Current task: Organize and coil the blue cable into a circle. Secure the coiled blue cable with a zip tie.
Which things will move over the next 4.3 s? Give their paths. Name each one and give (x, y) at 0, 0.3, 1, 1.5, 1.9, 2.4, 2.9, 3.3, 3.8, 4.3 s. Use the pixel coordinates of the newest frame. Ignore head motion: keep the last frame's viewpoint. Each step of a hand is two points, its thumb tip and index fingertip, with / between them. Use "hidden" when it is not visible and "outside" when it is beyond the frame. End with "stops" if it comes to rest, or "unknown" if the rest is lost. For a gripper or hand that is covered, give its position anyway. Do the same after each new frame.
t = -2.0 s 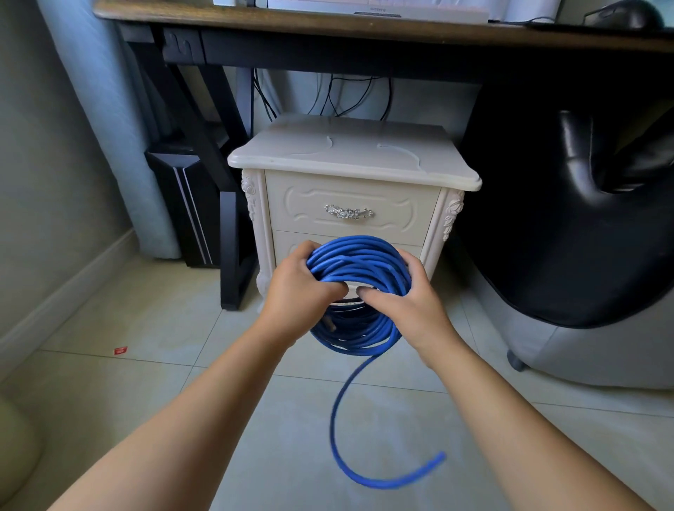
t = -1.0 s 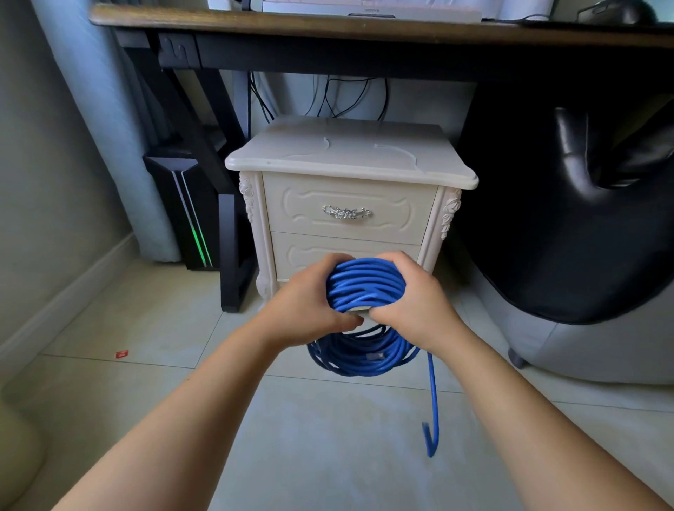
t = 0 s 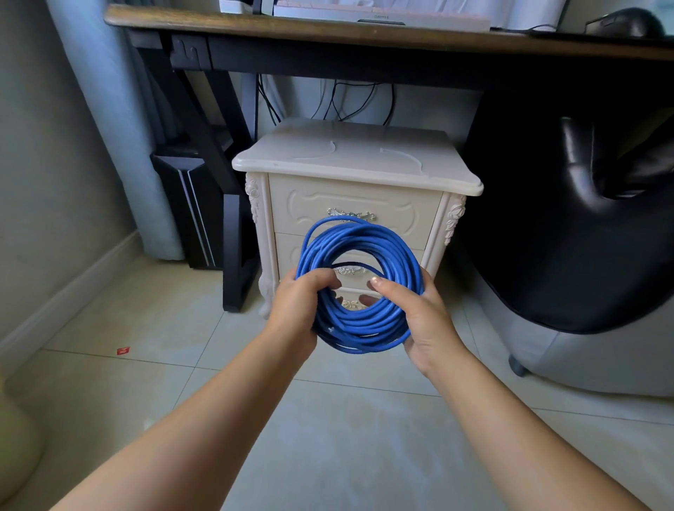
coiled blue cable: (359, 284) (380, 285) (378, 263) (354, 345) (366, 345) (362, 308) (354, 303) (346, 308) (342, 300) (338, 270)
left hand: (339, 288)/(333, 278) (350, 256)/(362, 265) (375, 285)/(368, 280) (356, 338)/(357, 311) (371, 340)/(367, 301) (352, 297)/(344, 282) (342, 295)/(340, 278) (340, 301)/(338, 284) (338, 287)/(334, 276) (322, 262)/(316, 257)
right hand: (374, 286)/(386, 264) (402, 287)/(407, 267) (382, 281)/(380, 280) (369, 327)/(338, 256) (373, 313)/(355, 281) (365, 287)/(354, 248) (352, 269)/(344, 265) (339, 281)/(334, 278) (346, 261)/(347, 259) (411, 174)/(417, 160)

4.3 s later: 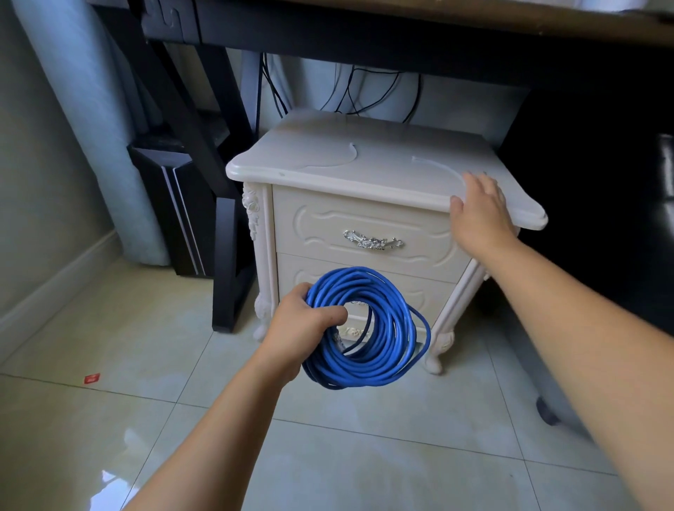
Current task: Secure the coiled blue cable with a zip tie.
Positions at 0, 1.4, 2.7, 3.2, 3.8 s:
coiled blue cable: (362, 328) (339, 354) (374, 379) (386, 389) (396, 398)
white zip tie: (447, 168) (375, 355) (397, 372) (410, 368) (408, 356)
left hand: (342, 318)/(333, 305) (318, 347)/(307, 329) (369, 371)/(324, 282) (381, 392)/(367, 310) (389, 405)/(398, 323)
right hand: (458, 197)/(464, 179) (415, 415)/(386, 387) (401, 371)/(386, 368) (412, 358)/(402, 370) (404, 363)/(404, 377)

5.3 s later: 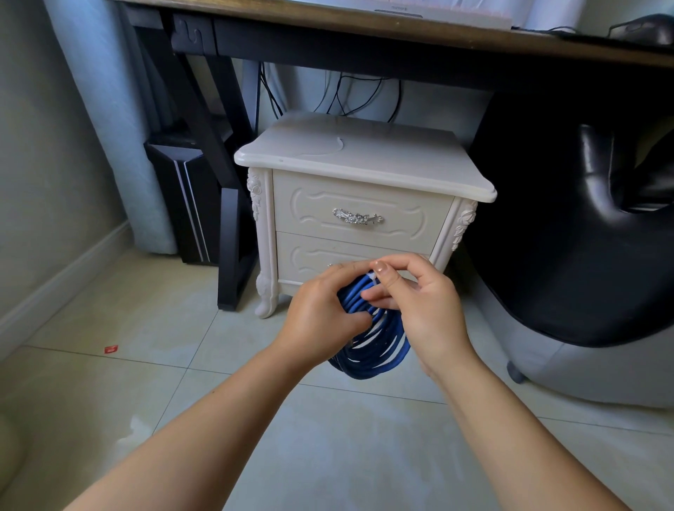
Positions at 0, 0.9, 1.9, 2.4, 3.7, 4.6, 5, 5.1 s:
coiled blue cable: (370, 325) (367, 275) (293, 258) (285, 258) (378, 304) (370, 307) stops
white zip tie: (374, 276) (330, 272) (317, 278) (309, 277) hidden (394, 345) (399, 339) (401, 341)
white zip tie: (340, 148) (340, 148) (340, 148) (323, 143) (378, 282) (381, 275) (381, 270) (376, 272)
left hand: (361, 315)/(380, 261) (341, 276)/(338, 258) (275, 259)/(265, 248) (267, 258)/(258, 250) (361, 308)/(354, 286) (365, 299)/(345, 246) (361, 291)/(339, 244) (360, 293)/(340, 241)
right hand: (375, 263)/(371, 263) (379, 292)/(385, 282) (307, 164)/(303, 155) (312, 163)/(312, 165) (378, 279)/(371, 286) (377, 278)/(371, 276) (375, 276)/(376, 268) (377, 276)/(374, 269)

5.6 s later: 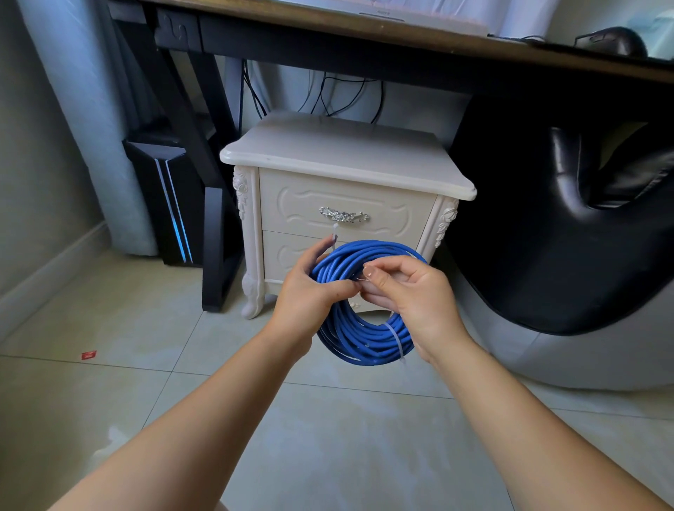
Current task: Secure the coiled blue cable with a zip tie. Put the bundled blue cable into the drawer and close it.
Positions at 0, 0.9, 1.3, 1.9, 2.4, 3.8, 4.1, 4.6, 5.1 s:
coiled blue cable: (366, 302) (369, 297) (367, 296) (361, 288) (362, 293) (365, 312) (357, 315) (305, 265) (281, 247)
white zip tie: (397, 337) (391, 336) (387, 336) (377, 324) (376, 328) (369, 346) (367, 352) (345, 281) (319, 263)
white zip tie: (363, 277) (375, 258) (378, 259) (383, 251) (374, 252) (368, 266) (361, 265) (270, 229) (240, 217)
left hand: (357, 290)/(338, 239) (368, 293)/(356, 236) (368, 291)/(355, 232) (373, 279)/(354, 223) (368, 289)/(359, 226) (377, 283)/(368, 249) (369, 281)/(360, 251) (284, 232)/(270, 228) (254, 219)/(245, 215)
right hand: (366, 272)/(366, 268) (369, 256)/(365, 251) (372, 249)/(369, 246) (375, 248)/(374, 244) (368, 256)/(368, 252) (365, 249)/(360, 249) (368, 248)/(357, 245) (360, 245)/(359, 229) (342, 229)/(340, 220)

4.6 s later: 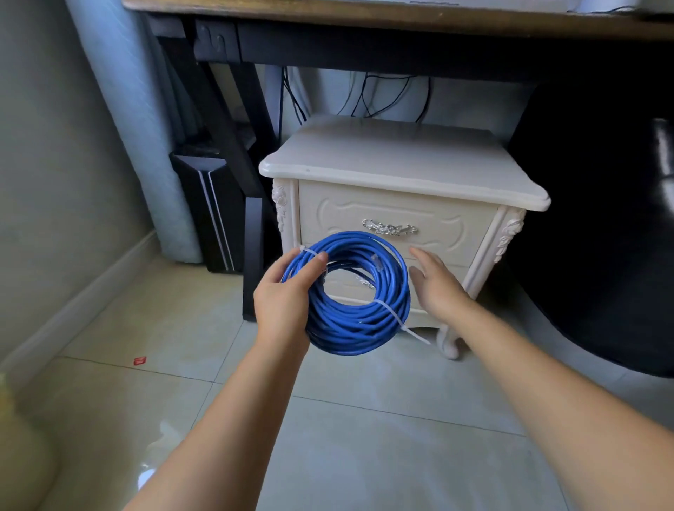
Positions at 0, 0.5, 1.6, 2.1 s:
coiled blue cable: (349, 293) (322, 270) (395, 230) (392, 215)
white zip tie: (395, 314) (363, 289) (432, 230) (427, 212)
white zip tie: (311, 252) (278, 237) (372, 217) (371, 205)
white drawer with silver handle: (390, 228) (388, 236) (385, 281) (385, 281)
left hand: (326, 257)/(310, 250) (294, 241)/(284, 235) (337, 201)/(346, 205) (343, 208)/(354, 235)
right hand: (409, 264)/(407, 244) (387, 244)/(385, 233) (412, 223)/(408, 223) (411, 233)/(412, 251)

